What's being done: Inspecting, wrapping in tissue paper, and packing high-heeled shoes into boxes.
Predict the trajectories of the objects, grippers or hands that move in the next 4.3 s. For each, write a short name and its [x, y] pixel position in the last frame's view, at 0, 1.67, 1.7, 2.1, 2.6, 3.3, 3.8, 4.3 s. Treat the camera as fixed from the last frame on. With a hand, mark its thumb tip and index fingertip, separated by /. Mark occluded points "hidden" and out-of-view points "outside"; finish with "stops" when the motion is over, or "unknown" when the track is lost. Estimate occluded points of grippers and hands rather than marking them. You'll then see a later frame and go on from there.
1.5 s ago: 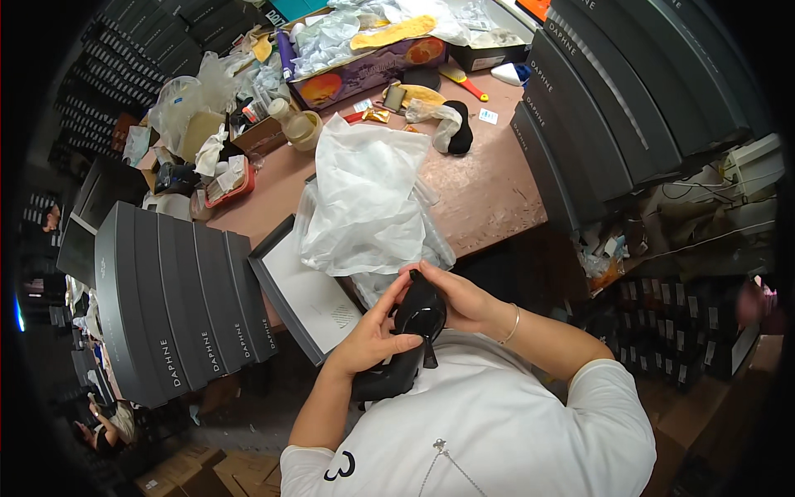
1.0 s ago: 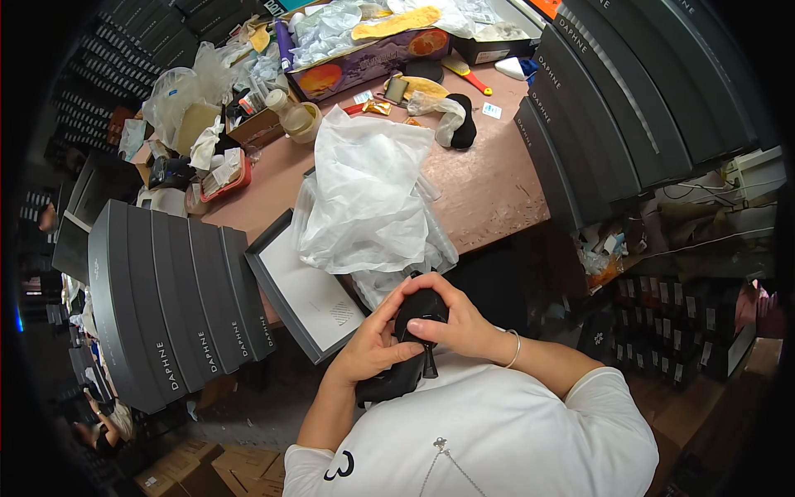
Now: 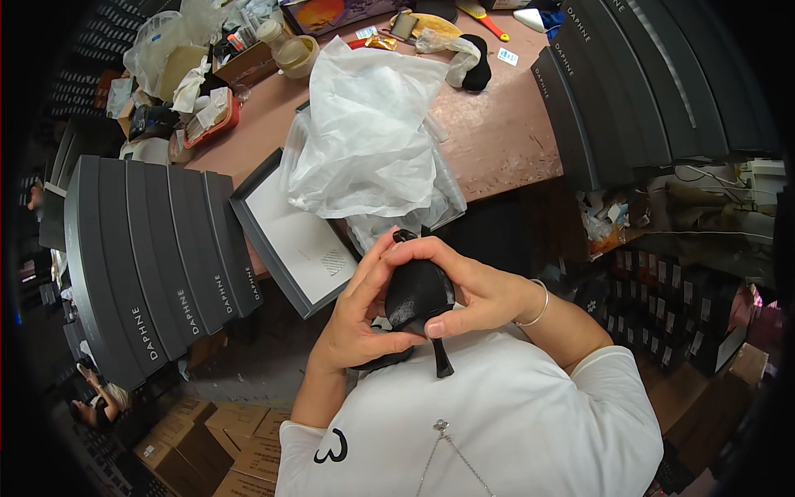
black high-heeled shoe: [412, 304] [406, 246] [409, 246] [382, 249] [378, 262] [368, 240] [383, 247] [387, 244]
black oval polishing pad: [476, 63] [496, 90] [498, 91] [536, 63] [387, 212] [469, 52] [496, 68] [496, 68]
stained white cleaning rag: [456, 52] [456, 52] [456, 52] [510, 44] [489, 85] [465, 131] [465, 130] [465, 121]
left hand: [418, 342]/[399, 244] [425, 261]/[398, 169] [428, 261]/[402, 170] [408, 271]/[366, 167] [401, 271]/[369, 187] [389, 260]/[344, 173] [400, 257]/[355, 176] [407, 258]/[362, 176]
right hand: [430, 327]/[391, 260] [493, 80]/[495, 67] [495, 84]/[497, 71] [530, 56]/[530, 50] [425, 211]/[390, 198] [476, 62]/[473, 42] [521, 109]/[520, 111] [485, 94]/[491, 97]

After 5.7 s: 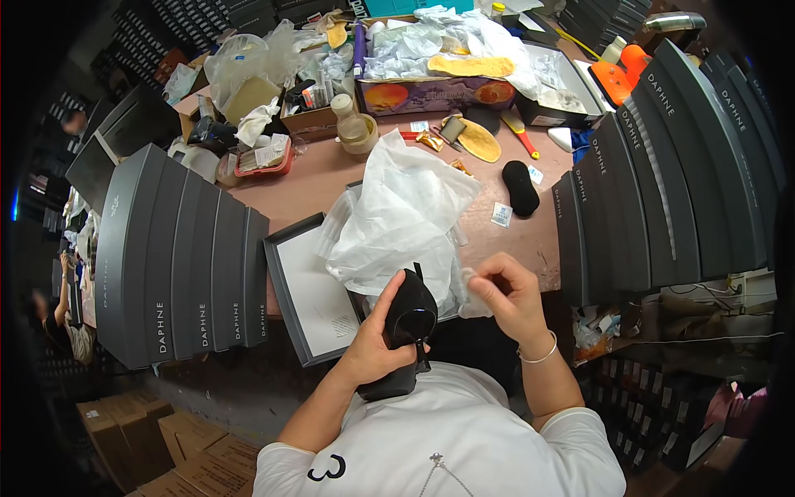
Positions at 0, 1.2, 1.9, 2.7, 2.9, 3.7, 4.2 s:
black high-heeled shoe: [404, 331] [398, 334] [368, 313] [344, 303] [345, 303] [370, 332] [378, 334]
stained white cleaning rag: [473, 293] [497, 301] [395, 116] [407, 124] [386, 132] [380, 305] [390, 337]
clear plastic bottle: [350, 122] [350, 122] [350, 122] [386, 102] [364, 112] [347, 122] [347, 122]
left hand: [420, 350]/[403, 273] [414, 352]/[397, 276] [383, 323]/[357, 254] [361, 308]/[335, 252] [362, 310]/[334, 251] [389, 341]/[360, 273] [393, 347]/[366, 275]
right hand: [468, 284]/[475, 283] [494, 257]/[493, 249] [390, 100]/[392, 93] [408, 87]/[422, 78] [373, 101]/[380, 82] [393, 330]/[368, 321] [409, 341]/[382, 334]

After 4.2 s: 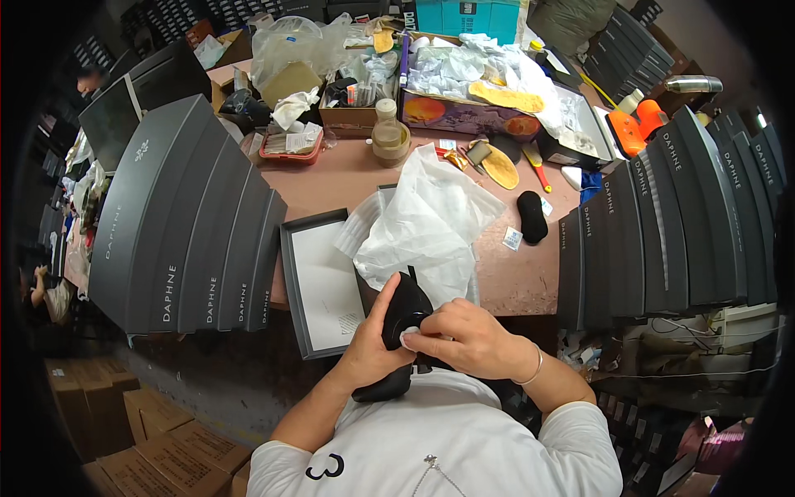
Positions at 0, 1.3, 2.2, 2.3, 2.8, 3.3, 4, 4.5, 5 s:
black high-heeled shoe: [399, 332] [388, 333] [388, 322] [394, 318] [399, 319] [366, 309] [485, 354] [498, 314] [499, 282]
black oval polishing pad: [532, 216] [532, 216] [524, 216] [524, 214] [412, 301] [521, 206] stops
stained white cleaning rag: [411, 335] [404, 316] [502, 184] stops
white tissue shoe bag: [426, 224] [426, 224] [426, 224] [426, 224] [426, 224] [426, 224] [432, 220] [431, 254] [491, 261]
left hand: [409, 346]/[396, 273] [407, 332]/[395, 264] [393, 306]/[398, 258] [409, 306]/[403, 249] [413, 320]/[404, 247] [419, 368]/[449, 359] [394, 234]/[390, 230] [439, 220]/[434, 215] [502, 355]/[529, 344]
right hand: [434, 340]/[413, 329] [443, 319]/[423, 302] [525, 215]/[534, 199] [527, 225]/[536, 209] [451, 306]/[435, 292] [453, 384]/[408, 312] [538, 417]/[508, 371] [543, 333]/[509, 312] [515, 331]/[503, 302]

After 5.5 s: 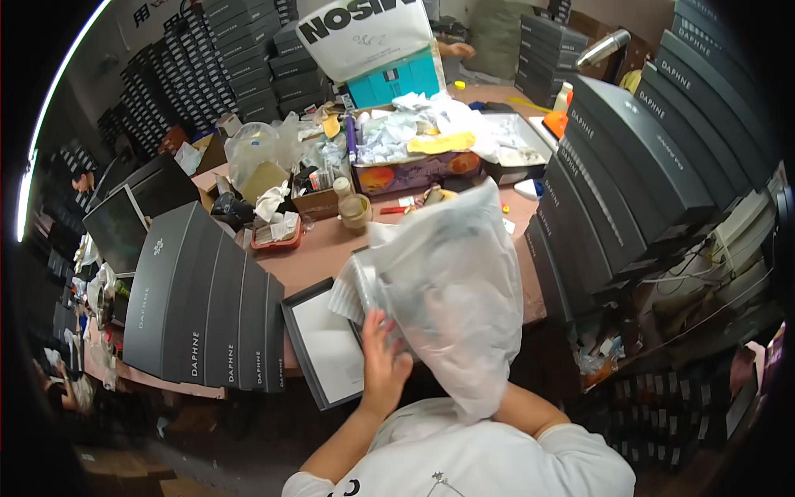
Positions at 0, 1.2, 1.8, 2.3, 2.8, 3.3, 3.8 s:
white tissue shoe bag: [452, 292] [501, 286] [501, 286] [473, 279] [386, 301] [383, 300] [394, 354]
white ribbed foam sheet: [352, 288] [352, 288] [409, 283] [394, 299] [419, 276] [419, 271] [375, 290]
shoe wrapped in white tissue: [370, 283] [395, 298] [383, 309] hidden hidden hidden hidden
left hand: [418, 359]/[399, 318] [380, 359]/[384, 369] [387, 334]/[373, 312] [388, 314]/[382, 311] [408, 311]/[387, 304] [407, 304]/[391, 300] [369, 370]/[355, 354]
right hand: [416, 341]/[405, 324] [402, 330]/[411, 306] [462, 319]/[461, 289] [488, 326]/[477, 295] [453, 316]/[449, 313] [434, 316]/[436, 317] [379, 311]/[366, 266]

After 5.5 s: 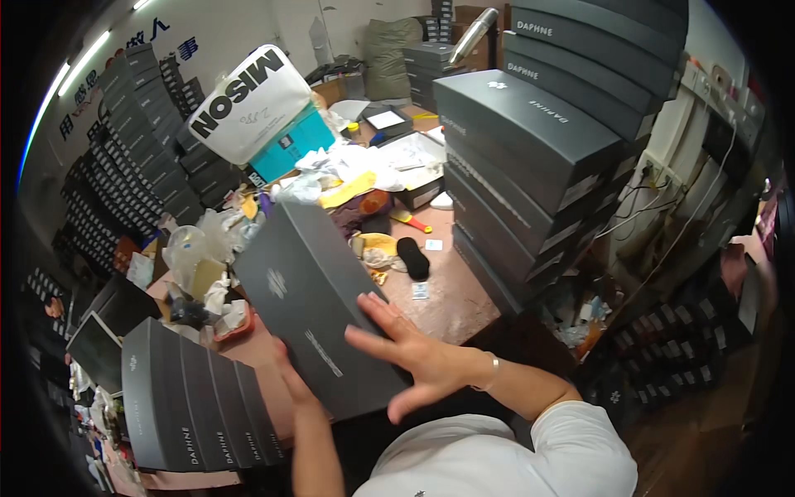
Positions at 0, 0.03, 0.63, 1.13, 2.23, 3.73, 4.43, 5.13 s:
gray shoebox base: [342, 288] [346, 253] [501, 103] stops
gray shoebox lid: [311, 317] [314, 291] [544, 60] stops
gray shoebox base: [159, 400] [159, 400] [159, 400] [289, 368] [364, 341] stops
gray shoebox lid: [138, 391] [138, 391] [139, 388] [281, 362] [265, 400] stops
white ribbed foam sheet: hidden hidden hidden hidden [356, 338] [297, 342] stops
white tissue shoe bag: hidden hidden hidden hidden hidden [333, 353] [326, 378] [302, 367]
black high-heeled shoe: hidden hidden hidden hidden hidden [338, 327] [341, 362] [328, 359]
left hand: [281, 339]/[310, 315] [273, 317]/[311, 290] [126, 380]/[95, 367] [286, 405]/[261, 380] [376, 423]/[373, 414] [310, 383]/[318, 366] [293, 386]/[301, 373] [239, 385]/[252, 367]
right hand: [383, 400]/[358, 331] [405, 425]/[362, 349] [614, 296]/[592, 287] [329, 383]/[325, 349] [390, 353]/[387, 349] [331, 415]/[325, 405] [363, 370]/[347, 342] [386, 321]/[363, 328]

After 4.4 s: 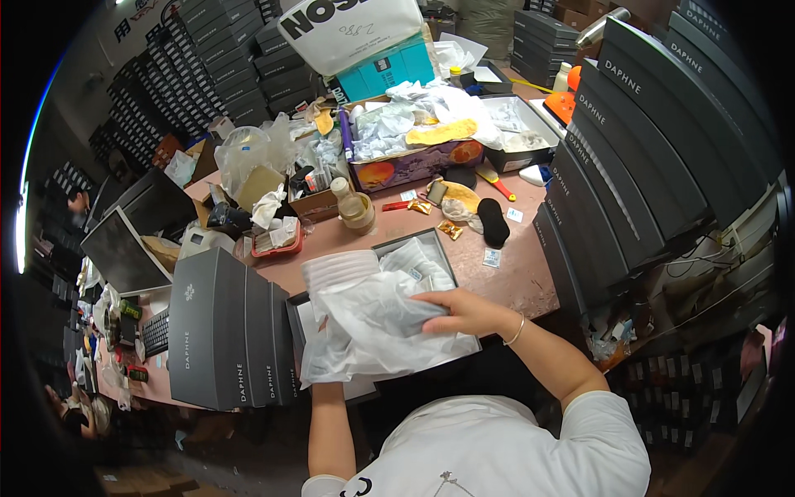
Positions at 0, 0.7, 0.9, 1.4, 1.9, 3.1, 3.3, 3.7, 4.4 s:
white tissue shoe bag: [376, 329] [357, 314] [339, 300] [339, 298] [307, 335] stops
black high-heeled shoe: [391, 313] [383, 309] [390, 286] [455, 210] [389, 340] [387, 354] [359, 345] [393, 354] [367, 340]
small white foam insert: hidden hidden hidden hidden [385, 325] [401, 284] stops
off-white toe shaper: hidden hidden hidden hidden hidden hidden [349, 333] [385, 335] [436, 249]
left hand: [327, 326]/[338, 314] [271, 317]/[290, 299] [256, 315]/[271, 294] [347, 326]/[340, 314] [354, 316]/[398, 315] [342, 343]/[378, 329] [322, 339]/[364, 330] [359, 336]/[392, 330] [342, 345]/[364, 330]
right hand: [426, 332]/[411, 296] [459, 284]/[429, 284] [462, 267]/[431, 269] [525, 214]/[508, 208] [384, 273]/[380, 272] [387, 342]/[386, 336] [407, 343]/[401, 338] [397, 344]/[398, 340] [341, 344]/[362, 343]

